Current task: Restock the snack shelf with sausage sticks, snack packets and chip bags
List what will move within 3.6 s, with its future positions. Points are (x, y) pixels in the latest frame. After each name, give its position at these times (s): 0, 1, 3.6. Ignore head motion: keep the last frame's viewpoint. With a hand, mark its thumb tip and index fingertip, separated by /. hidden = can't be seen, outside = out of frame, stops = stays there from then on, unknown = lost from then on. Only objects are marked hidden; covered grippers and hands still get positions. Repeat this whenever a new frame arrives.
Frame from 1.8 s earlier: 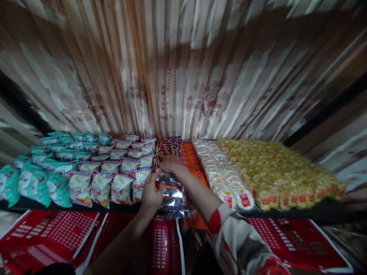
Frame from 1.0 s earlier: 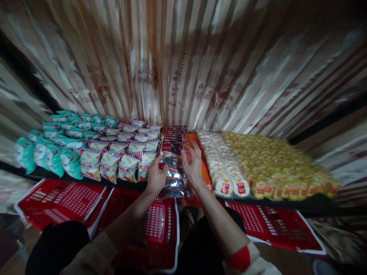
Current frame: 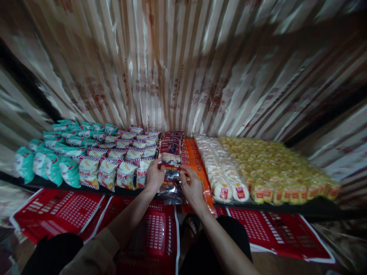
red plastic shopping basket: (142, 235) (142, 235) (110, 263)
left hand: (161, 166)/(162, 159) (162, 169)/(161, 162) outside

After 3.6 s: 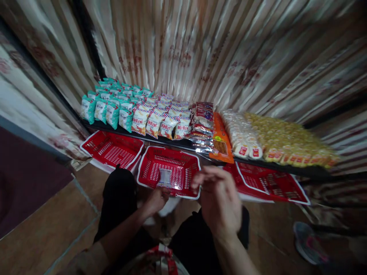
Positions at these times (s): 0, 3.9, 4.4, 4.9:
white chip bag with striped edges: (165, 178) (190, 168) (199, 157) (202, 158)
right hand: (212, 184)/(197, 171) (201, 154)/(195, 160) (219, 153)/(213, 155) (218, 156)/(212, 156)

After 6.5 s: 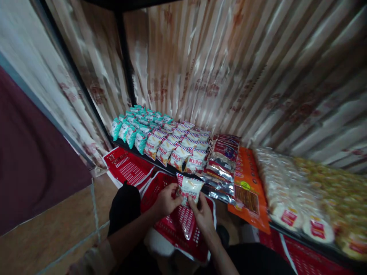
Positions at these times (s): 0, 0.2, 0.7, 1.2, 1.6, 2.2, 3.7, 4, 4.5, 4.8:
white chip bag with striped edges: (189, 190) (185, 189) (186, 179) (190, 169) (187, 173) (179, 175) (180, 165) (180, 165) (180, 167) (186, 175)
right hand: (189, 196)/(190, 188) (185, 195)/(188, 186) (199, 198)/(201, 191) (200, 189)/(199, 180) (200, 188)/(197, 179) (187, 185)/(185, 176) (195, 185)/(201, 177) (196, 185)/(200, 177) (193, 188)/(197, 178) (185, 187)/(193, 180)

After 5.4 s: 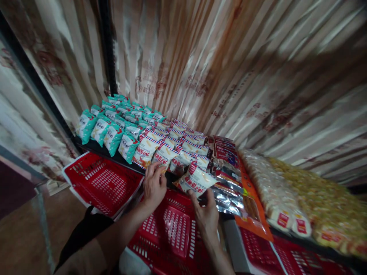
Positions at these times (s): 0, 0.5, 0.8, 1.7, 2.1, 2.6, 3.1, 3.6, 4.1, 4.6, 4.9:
white chip bag with striped edges: (195, 180) (189, 172) (188, 173) (183, 172) (185, 174) (184, 173) (185, 174) (185, 172) (185, 171) (185, 168) (186, 167)
left hand: (161, 174)/(167, 168) (162, 170)/(165, 161) (163, 171)/(165, 162) (162, 173)/(165, 165) (180, 183)/(176, 171) (182, 178)/(175, 168) (184, 178)/(176, 163) (183, 178)/(177, 164) (183, 175)/(177, 160) stops
right hand: (192, 191)/(199, 185) (185, 181)/(194, 176) (183, 180)/(191, 178) (182, 180)/(188, 174) (183, 182)/(188, 173) (200, 181)/(195, 175) (197, 179)/(194, 174) (195, 180)/(194, 172) (196, 178)/(192, 171) (196, 179)/(191, 175) (195, 180)/(192, 176)

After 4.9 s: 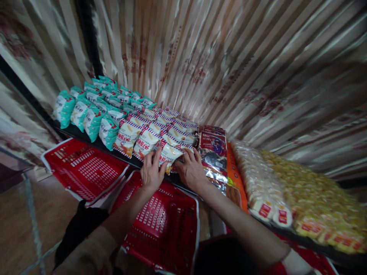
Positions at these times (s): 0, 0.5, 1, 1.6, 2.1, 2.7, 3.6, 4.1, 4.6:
white chip bag with striped edges: (169, 154) (169, 155) (170, 154) (169, 155) (168, 155) (165, 157) (160, 158) stops
left hand: (166, 162)/(159, 148) (168, 162)/(160, 148) (167, 162)/(161, 148) (166, 162)/(160, 148) (167, 162)/(160, 148) (168, 163)/(158, 148) (144, 167)/(147, 161) (146, 169)/(149, 164) (152, 176)/(158, 174)
right hand: (178, 168)/(175, 164) (183, 163)/(178, 157) (180, 140)/(180, 136) (173, 139)/(174, 138) (173, 138)/(174, 139) (164, 145)/(168, 143) (163, 144)/(166, 143) (164, 147)/(168, 139) (175, 156)/(174, 147)

